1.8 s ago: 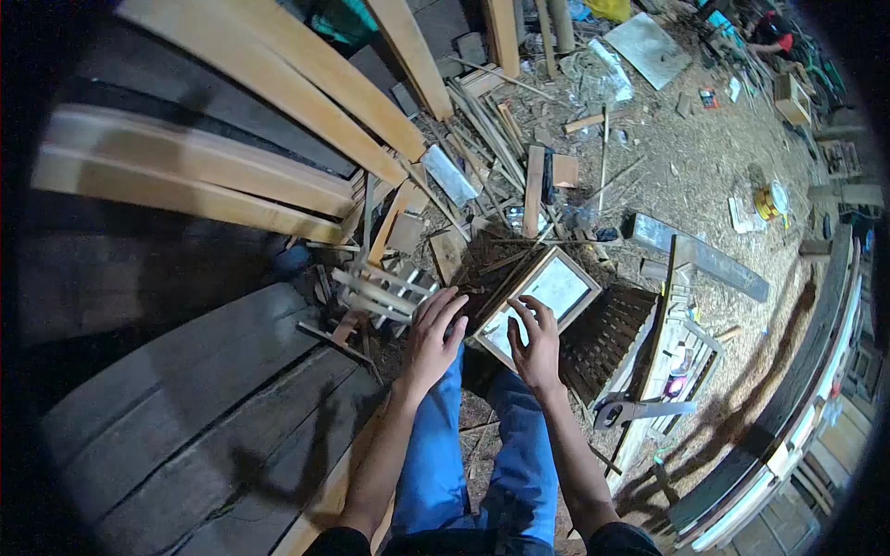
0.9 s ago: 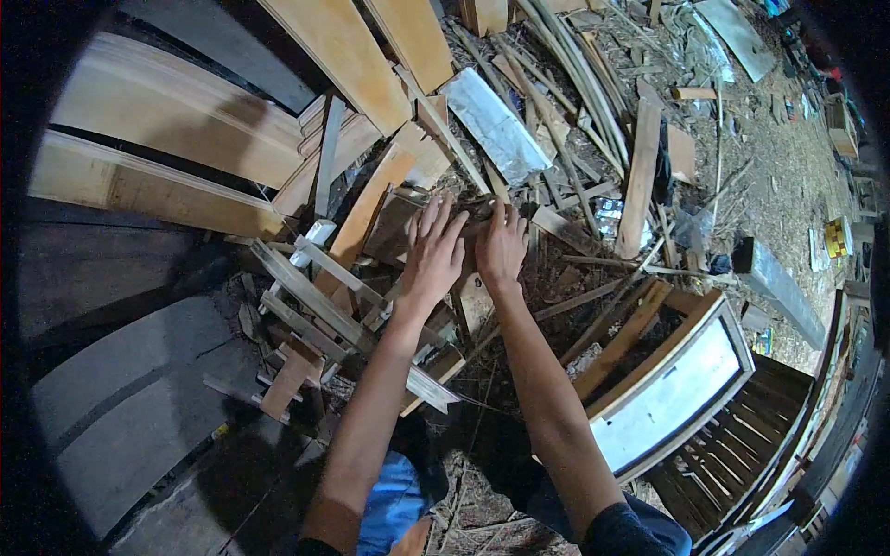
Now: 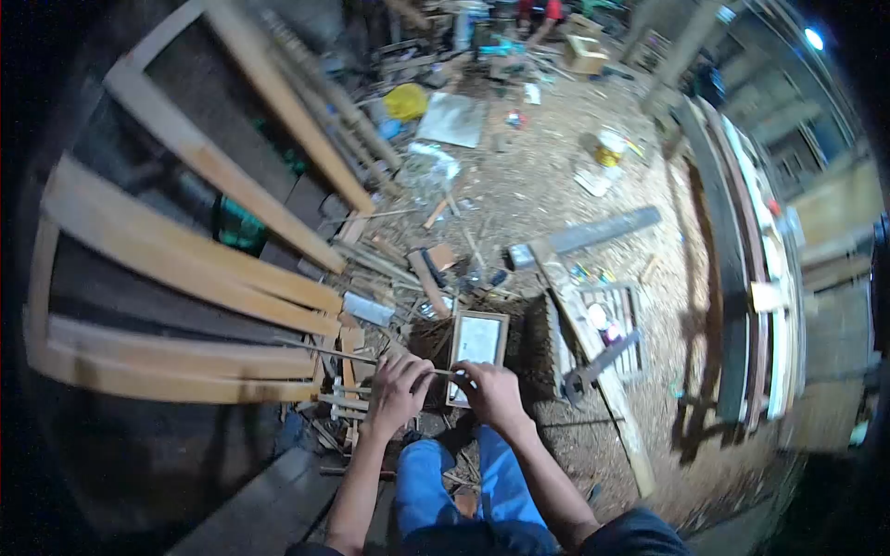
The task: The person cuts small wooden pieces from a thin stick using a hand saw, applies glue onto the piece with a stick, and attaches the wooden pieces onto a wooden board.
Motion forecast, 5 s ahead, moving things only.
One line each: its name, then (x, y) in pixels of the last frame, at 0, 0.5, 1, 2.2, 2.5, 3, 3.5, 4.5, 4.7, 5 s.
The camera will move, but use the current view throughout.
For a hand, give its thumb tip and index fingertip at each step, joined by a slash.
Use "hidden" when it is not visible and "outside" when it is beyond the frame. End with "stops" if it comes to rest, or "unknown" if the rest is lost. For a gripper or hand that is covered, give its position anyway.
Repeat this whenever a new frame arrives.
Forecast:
long thin wooden stick: (369, 360) (649, 348) (682, 308) (644, 289) (627, 306) (623, 331) (620, 340) (606, 323) stops
left hand: (435, 375)/(429, 366) (656, 373)/(648, 367) (679, 332)/(682, 324) (637, 330)/(639, 327) (617, 337)/(619, 332) (611, 327)/(617, 329) (602, 305)/(607, 304) (582, 304)/(590, 304) stops
right hand: (455, 375)/(461, 368) (675, 386)/(676, 381) (696, 354)/(698, 347) (638, 339)/(641, 336) (618, 354)/(623, 354) (616, 365)/(620, 369) (612, 362)/(621, 358) (593, 337)/(601, 330) (594, 337)/(600, 326) (595, 331)/(599, 319)

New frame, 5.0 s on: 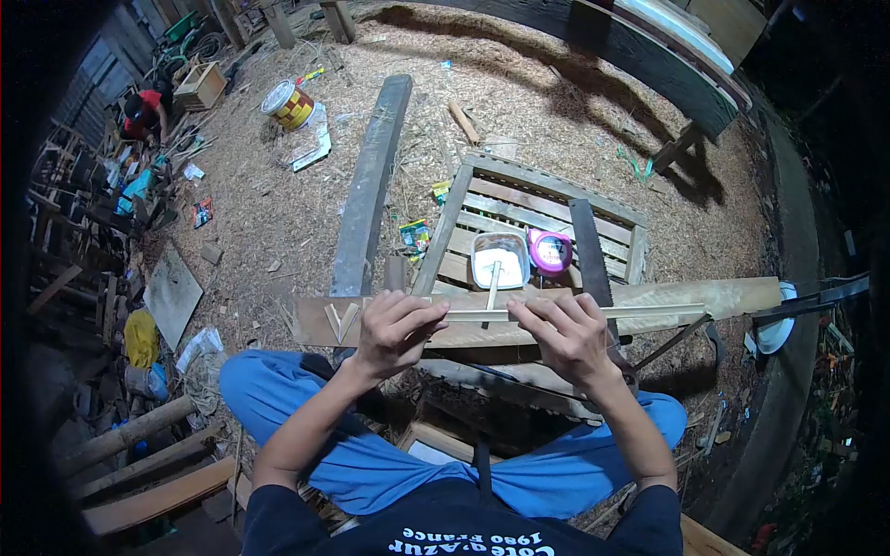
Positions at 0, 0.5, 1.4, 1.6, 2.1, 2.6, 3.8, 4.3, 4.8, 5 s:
long thin wooden stick: (545, 314) (568, 294) (562, 294) (565, 295) (556, 299) (569, 287) (555, 292) (579, 288) (595, 294) (582, 295)
long wooden board with letters: (542, 313) (542, 313) (538, 317) (538, 318) (538, 320) (539, 304) (526, 305) (534, 305) (536, 307) (525, 305)
left hand: (443, 325)/(447, 306) (465, 335)/(458, 279) (473, 357)/(471, 312) (473, 354)/(471, 305) (473, 353)/(476, 299) (465, 321)/(467, 264) (472, 328)/(483, 281) (539, 328)/(551, 284) (534, 329)/(553, 292) (501, 321)/(522, 287)
right hand: (535, 326)/(514, 303) (549, 298)/(551, 278) (548, 296)/(543, 275) (551, 302)/(547, 278) (544, 314)/(528, 290) (550, 306)/(543, 276) (541, 316)/(531, 283) (567, 318)/(563, 277) (575, 317)/(573, 274) (567, 318)/(562, 281)

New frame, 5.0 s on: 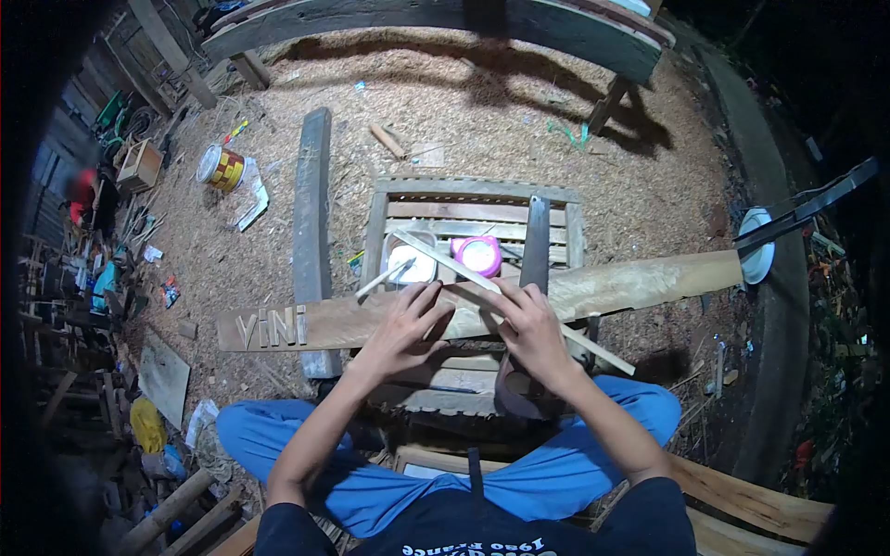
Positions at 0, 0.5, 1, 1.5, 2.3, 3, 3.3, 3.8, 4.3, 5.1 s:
long thin wooden stick: (513, 297) (501, 297) (490, 298) (497, 289) (487, 307) (541, 300) (534, 303) (476, 323) (465, 329) (439, 342)
hand saw: (534, 279) (534, 279) (534, 279) (534, 279) (534, 279) (534, 279) (534, 279) (534, 279) (518, 301) (513, 318)
long wooden board with letters: (484, 307) (468, 317) (470, 323) (462, 313) (471, 299) stops
left hand: (442, 341)/(452, 304) (414, 352)/(417, 314) (443, 352)/(445, 307) (455, 344)/(452, 302) (448, 336)/(458, 310) (504, 334)/(517, 305) (503, 330)/(507, 309) (447, 344)/(443, 331) (451, 343)/(448, 325) (441, 355)/(443, 333)
right hand: (504, 323)/(487, 290) (498, 325)/(471, 290) (486, 331)/(462, 293) (484, 316)/(468, 280) (543, 313)/(545, 281) (597, 325)/(602, 303) (616, 330)/(614, 296) (549, 333)/(560, 306) (490, 360)/(494, 319) (522, 376)/(527, 340)

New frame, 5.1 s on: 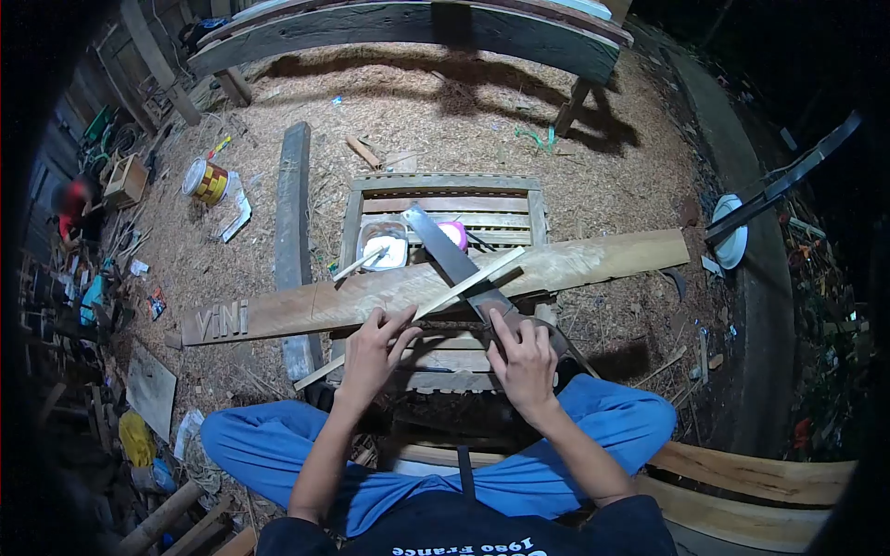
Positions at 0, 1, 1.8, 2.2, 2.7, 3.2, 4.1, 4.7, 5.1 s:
long thin wooden stick: (412, 317) (437, 310) (407, 306) stops
hand saw: (480, 291) (530, 279) (518, 287) (510, 279) (511, 286) (511, 281) (516, 304) stops
left hand: (414, 329)/(415, 308) (514, 285)/(512, 265) (495, 296)/(504, 277) (484, 301)/(499, 278) (489, 298)/(498, 276) (483, 301)/(497, 278) (491, 296)/(497, 276) (496, 287)/(495, 271) (509, 283)/(501, 273)
right hand: (494, 349)/(495, 312) (544, 332)/(554, 302) (525, 341)/(541, 310) (510, 343)/(530, 312) (514, 335)/(532, 301) (515, 338)/(534, 304) (521, 360)/(538, 328) (527, 368)/(542, 336) (527, 367)/(543, 335)

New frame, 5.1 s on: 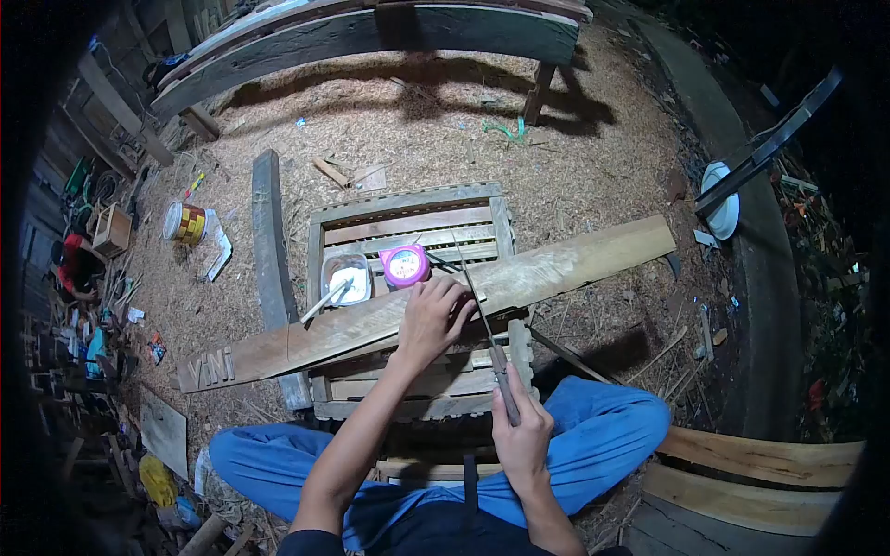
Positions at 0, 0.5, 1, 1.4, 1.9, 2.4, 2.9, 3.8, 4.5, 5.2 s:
hand saw: (487, 328) (483, 322) (480, 314) (477, 310) (482, 322) (486, 334) (485, 328) (479, 318) (491, 338) (485, 319)
right hand: (497, 394)/(510, 360) (494, 389)/(507, 356) (490, 380)/(501, 345) (488, 381)/(499, 344) (492, 387)/(505, 352) (496, 396)/(507, 361) (496, 396)/(509, 362) (492, 383)/(503, 354) (503, 392)/(513, 368) (499, 376)/(510, 355)

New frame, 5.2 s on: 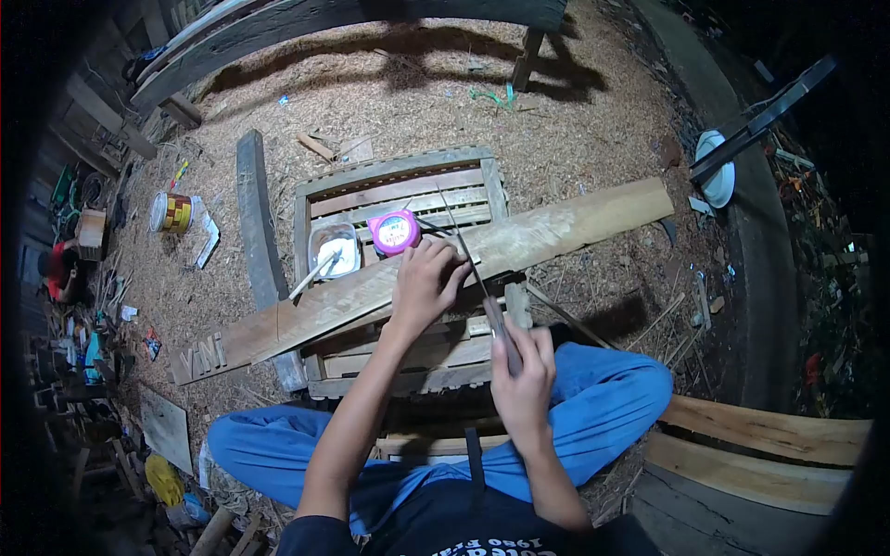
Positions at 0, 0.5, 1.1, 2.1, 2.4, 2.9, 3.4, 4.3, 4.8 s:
hand saw: (481, 284) (489, 311) (491, 319) (479, 293) (480, 296) (482, 306) (492, 324) (493, 320) (495, 316)
right hand: (499, 343)/(509, 320) (505, 365)/(515, 341) (504, 372)/(516, 344) (492, 346)/(503, 324) (490, 345)/(502, 321) (499, 369)/(509, 344) (504, 388)/(517, 362) (506, 380)/(518, 355) (509, 380)/(523, 356)

